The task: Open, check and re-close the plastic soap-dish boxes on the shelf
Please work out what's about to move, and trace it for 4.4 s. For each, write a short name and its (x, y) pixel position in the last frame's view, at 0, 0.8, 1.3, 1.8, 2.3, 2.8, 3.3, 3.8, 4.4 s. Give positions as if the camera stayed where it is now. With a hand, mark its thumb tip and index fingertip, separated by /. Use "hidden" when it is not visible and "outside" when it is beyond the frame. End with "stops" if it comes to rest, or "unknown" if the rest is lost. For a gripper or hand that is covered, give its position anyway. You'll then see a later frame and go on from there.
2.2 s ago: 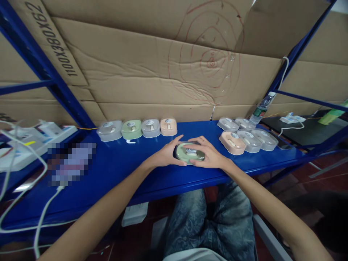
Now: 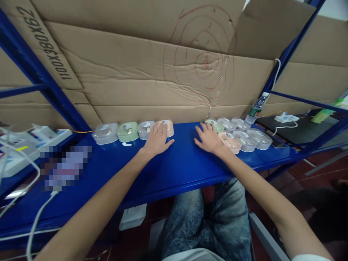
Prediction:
peach slotted soap-dish insert: (166, 128) (188, 150) (189, 152) (188, 154) (188, 153) (191, 145) (189, 152) stops
clear soap-dish lid: (166, 124) (188, 146) (198, 137) stops
cream soap-dish base: (169, 134) (188, 157) (190, 161) (189, 163) (188, 161) (189, 159) (188, 162) (188, 161) (191, 163)
left hand: (176, 141)/(171, 126) (186, 157)/(185, 138) (186, 164)/(185, 137) (185, 167)/(186, 147) (186, 167)/(186, 141) (186, 166)/(186, 140) (186, 166)/(183, 137) (186, 167)/(186, 140) (186, 167)/(187, 139)
right hand: (195, 139)/(197, 128) (189, 162)/(188, 142) (198, 145)/(200, 134) (200, 141)/(197, 136) (187, 165)/(186, 148) (194, 150)/(195, 143) (189, 159)/(189, 147) (187, 164)/(186, 152) (201, 142)/(198, 138)

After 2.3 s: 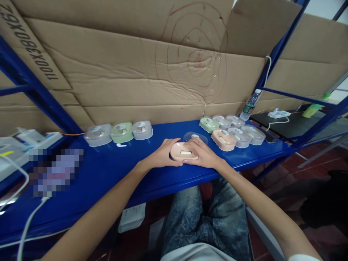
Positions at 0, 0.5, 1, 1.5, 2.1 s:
peach slotted soap-dish insert: (184, 152) (186, 143) (184, 150) stops
right hand: (183, 163)/(181, 146) (190, 148)/(191, 141) (185, 157)/(184, 145) (183, 162)/(182, 150) (196, 140)/(194, 137)

